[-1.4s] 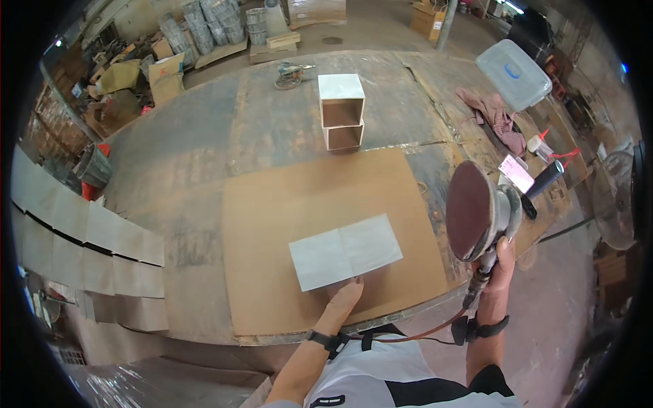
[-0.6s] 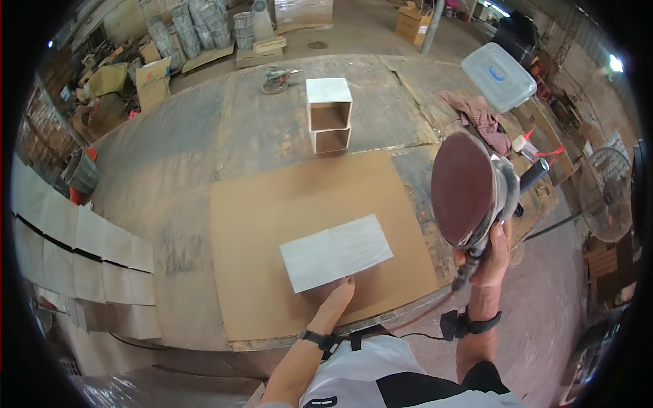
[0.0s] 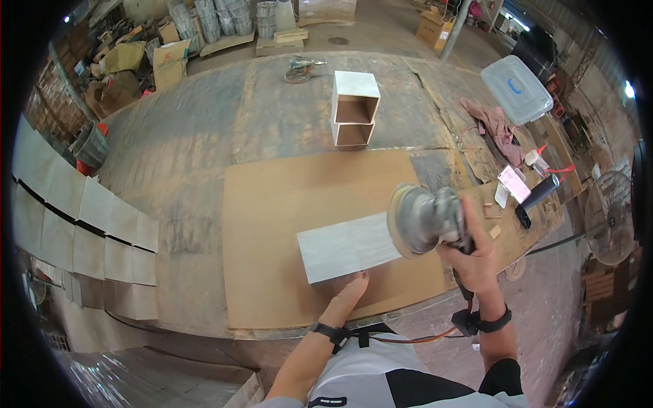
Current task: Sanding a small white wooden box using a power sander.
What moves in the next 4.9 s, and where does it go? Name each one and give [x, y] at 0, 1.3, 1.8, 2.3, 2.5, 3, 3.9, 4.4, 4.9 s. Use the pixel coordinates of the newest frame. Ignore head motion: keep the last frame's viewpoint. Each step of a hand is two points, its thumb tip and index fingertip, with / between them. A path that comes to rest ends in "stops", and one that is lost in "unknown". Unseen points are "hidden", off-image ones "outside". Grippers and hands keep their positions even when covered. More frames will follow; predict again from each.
pneumatic orbital sander: [426, 219] [318, 255] [338, 244] [356, 230] [324, 264] [398, 229] [395, 246] [398, 208] [374, 222]
small white wooden box: [326, 255] [317, 272] [323, 266] [328, 262] [319, 255] [330, 261] [328, 257] stops
small white wooden box: [374, 242] [388, 242] [392, 239] [395, 230] [385, 243] [375, 247] [374, 237] [377, 246] [374, 253]
left hand: [367, 270]/[355, 262] [373, 283]/[365, 270] [373, 279]/[365, 267] [373, 277]/[366, 265] [372, 276]/[365, 265] [371, 272]/[364, 262] [369, 274]/[362, 264] stops
right hand: [446, 247]/[469, 193] [347, 273]/[344, 232] [352, 269]/[349, 227] [359, 265]/[358, 223] [352, 282]/[350, 241] [402, 258]/[412, 219] [412, 267]/[418, 228] [397, 239]/[405, 207] [394, 238]/[396, 197]

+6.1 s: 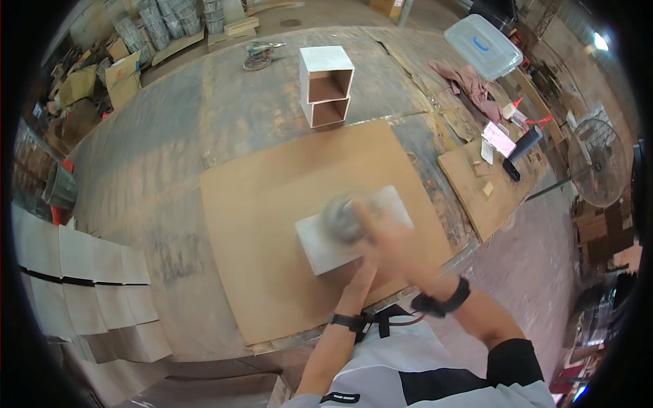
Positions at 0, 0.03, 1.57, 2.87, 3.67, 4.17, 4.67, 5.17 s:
pneumatic orbital sander: [345, 219] [360, 208] [519, 192] [485, 203] [395, 224] [354, 206] [322, 241] [342, 227]
small white wooden box: hidden hidden [300, 242] [308, 245] [323, 241] [325, 248] [323, 250] [320, 252]
small white wooden box: hidden hidden [348, 223] [361, 226] [361, 224] [371, 237] [379, 228] [387, 219]
right hand: [350, 257]/[339, 214] [363, 242]/[357, 199] [521, 221]/[512, 207] [493, 227]/[504, 182] [415, 251]/[422, 202] [364, 229]/[364, 184] [347, 273]/[326, 231] [365, 246]/[360, 203]

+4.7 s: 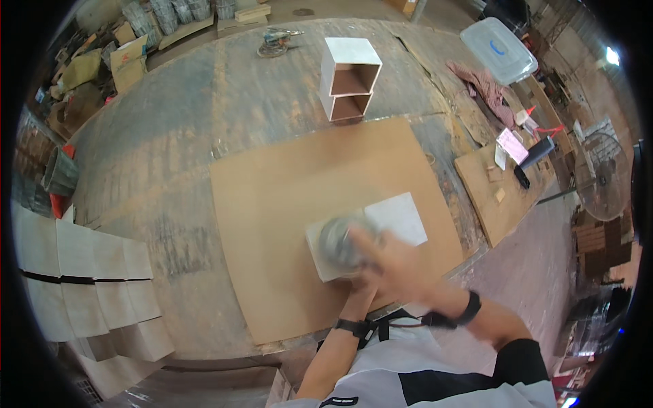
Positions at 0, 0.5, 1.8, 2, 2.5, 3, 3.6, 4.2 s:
pneumatic orbital sander: [344, 243] [365, 230] [362, 230] [373, 208] [403, 241] [430, 225] [417, 209] [412, 193]
small white wooden box: [335, 249] [332, 251] [332, 249] [328, 248] [325, 246] [326, 244] stops
small white wooden box: [392, 228] [400, 219] [401, 220] [388, 218] [377, 220] [377, 227] stops
right hand: [367, 276]/[350, 233] [385, 249]/[386, 206] [375, 263]/[373, 217] [383, 237]/[384, 192] [420, 256]/[424, 216] [441, 250]/[446, 210] [426, 237]/[429, 196] [423, 220]/[425, 182]

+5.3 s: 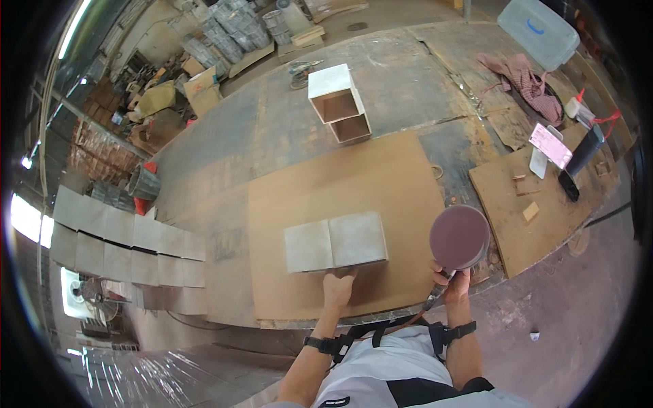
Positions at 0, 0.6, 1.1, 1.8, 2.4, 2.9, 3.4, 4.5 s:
pneumatic orbital sander: [459, 239] [449, 240] [448, 238] [448, 234] [446, 236] [446, 236] [444, 235] [354, 253]
small white wooden box: [308, 248] [298, 249] [308, 247] [305, 248] [305, 248] [305, 248] [307, 247] [352, 256]
small white wooden box: [358, 241] [360, 240] [360, 240] [364, 243] [354, 240] [353, 238] [355, 237] [387, 246]
left hand: [355, 267]/[344, 259] [288, 268]/[285, 258] [299, 269]/[305, 263] [396, 261]/[391, 249] [385, 258]/[380, 250] [389, 254]/[376, 245] [349, 265]/[338, 263] [397, 272]/[381, 248]
right hand: [462, 255]/[446, 253] [454, 250]/[439, 250] [453, 247]/[439, 249] [454, 246]/[438, 246] [452, 247]/[438, 246] [450, 248]/[436, 246] [451, 248]/[437, 246] [377, 276]/[367, 235]

